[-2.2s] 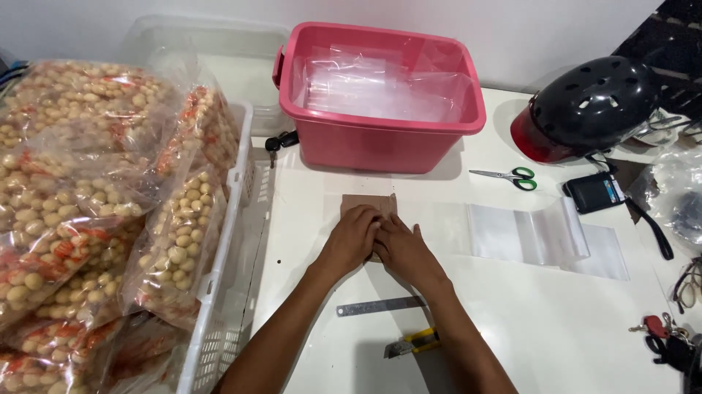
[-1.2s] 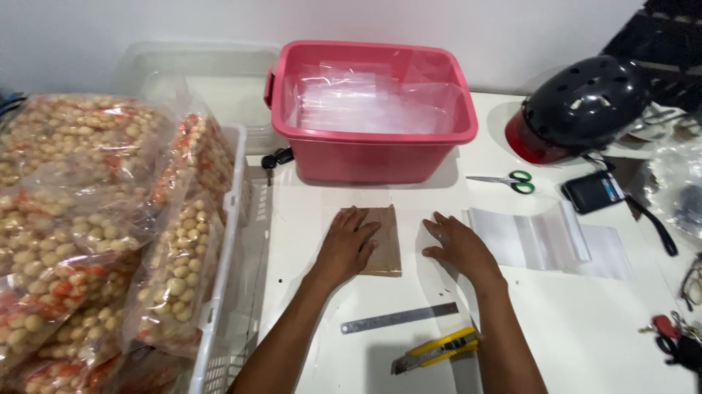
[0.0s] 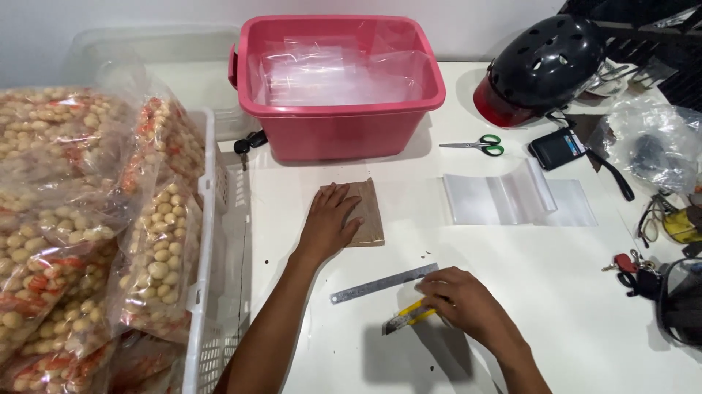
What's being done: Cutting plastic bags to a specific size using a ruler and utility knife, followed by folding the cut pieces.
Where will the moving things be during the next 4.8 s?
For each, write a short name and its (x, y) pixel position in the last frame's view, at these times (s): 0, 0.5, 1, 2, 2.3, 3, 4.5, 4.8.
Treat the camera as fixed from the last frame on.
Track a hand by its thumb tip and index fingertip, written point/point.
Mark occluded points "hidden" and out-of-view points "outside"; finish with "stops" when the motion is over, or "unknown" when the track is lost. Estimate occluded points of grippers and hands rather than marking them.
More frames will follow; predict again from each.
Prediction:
metal ruler: (384, 283) (379, 290) (417, 207) (368, 215) stops
left hand: (360, 218)/(359, 199) (360, 218)/(357, 198) (361, 218)/(355, 196) (360, 217)/(363, 196) (361, 218)/(362, 197) (362, 216)/(362, 193) (369, 240)/(365, 185) (370, 238)/(365, 185)
right hand: (427, 298)/(418, 288) (417, 286)/(419, 283) (447, 242)/(444, 222) (376, 242)/(371, 230) (376, 242)/(370, 228) (376, 244)/(370, 229) (389, 268)/(375, 246) (413, 336)/(400, 311)

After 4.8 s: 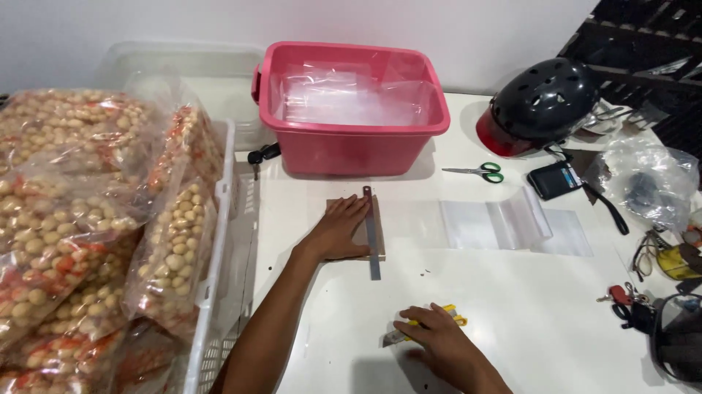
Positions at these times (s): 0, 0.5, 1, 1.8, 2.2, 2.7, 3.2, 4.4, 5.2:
yellow utility knife: (423, 326) (424, 264) (400, 235) (385, 225) (388, 226) (398, 283) (393, 231) (400, 303) (415, 315)
right hand: (409, 354)/(397, 328) (410, 259)/(422, 238) (395, 226)/(399, 212) (382, 218)/(382, 207) (381, 214)/(380, 207) (390, 265)/(390, 271) (387, 219)/(387, 206) (395, 290)/(388, 278) (394, 236)/(398, 211)

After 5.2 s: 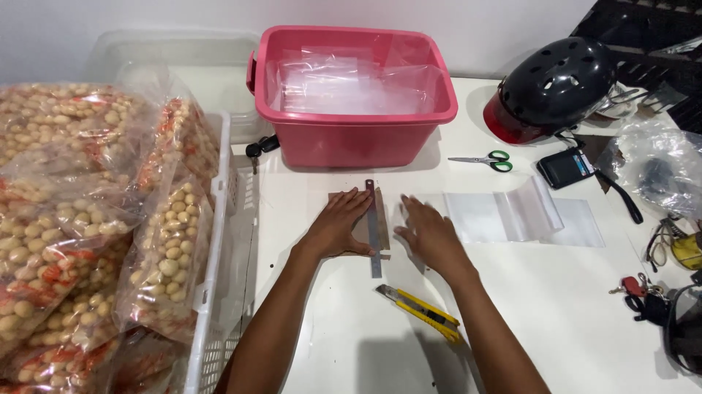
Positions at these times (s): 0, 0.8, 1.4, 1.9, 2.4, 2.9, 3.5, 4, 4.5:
long clear plastic strip: (506, 217) (512, 197) (535, 204) (525, 199) stops
small clear plastic bag: hidden (343, 221) (345, 217) (351, 213) (361, 215) (374, 203) stops
left hand: (378, 258)/(372, 199) (379, 266)/(379, 205) (376, 251)/(376, 192) (348, 199)/(335, 164) (391, 226)/(365, 177) (354, 204)/(357, 195) (352, 197)/(361, 195) (349, 196)/(354, 199) (338, 189)/(350, 184)
right hand: (399, 231)/(403, 205) (402, 233)/(395, 208) (425, 236)/(431, 206) (416, 226)/(420, 204) (393, 204)/(387, 205) (398, 205)/(398, 199) (394, 207)/(399, 204) (401, 203)/(403, 198) (402, 204)/(404, 206)

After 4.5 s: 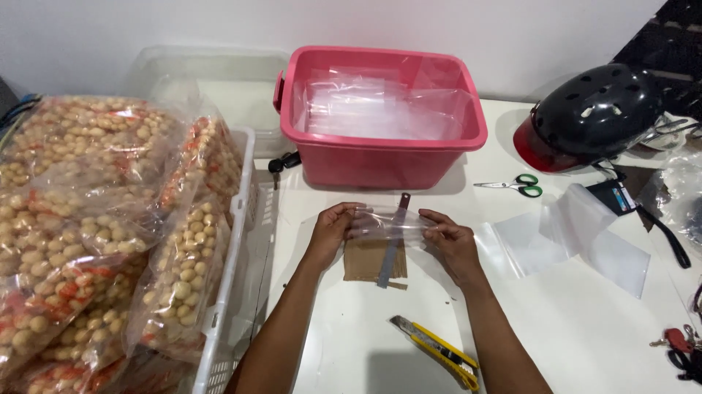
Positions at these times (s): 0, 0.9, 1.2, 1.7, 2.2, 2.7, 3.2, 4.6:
left hand: (357, 211)/(369, 205) (359, 216)/(363, 207) (368, 226)/(360, 218) (374, 230)/(374, 217) (363, 222)/(365, 208) (376, 234)/(375, 220) (374, 231)/(373, 223) (365, 210)/(368, 208)
right hand: (423, 230)/(424, 232) (431, 230)/(406, 239) (413, 236)/(406, 234) (405, 251)/(411, 212) (396, 264)/(408, 212) (401, 259)/(409, 208) (432, 227)/(422, 213) (413, 231)/(409, 230)

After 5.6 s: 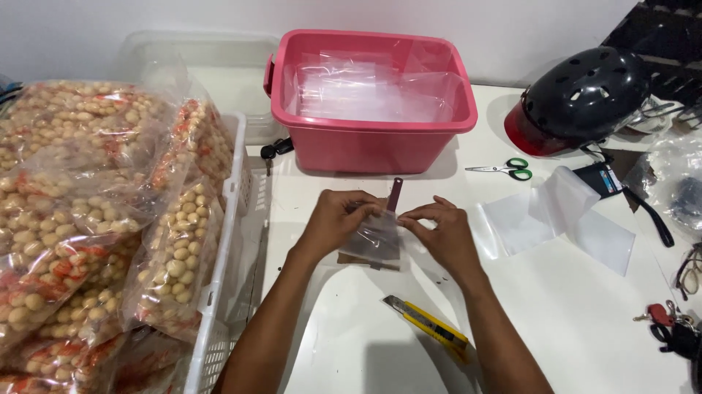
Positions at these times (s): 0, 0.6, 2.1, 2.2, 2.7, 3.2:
yellow utility knife: (430, 326) (430, 326) (430, 326) (430, 326) (405, 352) (392, 362)
small clear plastic bag: (373, 235) (378, 216) (375, 85) hidden hidden hidden
left hand: (378, 207)/(384, 206) (370, 189)/(368, 173) (346, 201)/(341, 216) (345, 203)/(342, 217) (354, 212)/(355, 210) (362, 231)/(371, 227)
right hand: (398, 220)/(400, 218) (399, 217)/(401, 207) (413, 141)/(435, 106) (418, 207)/(422, 191) (404, 365)/(398, 346) (377, 288)/(379, 248)

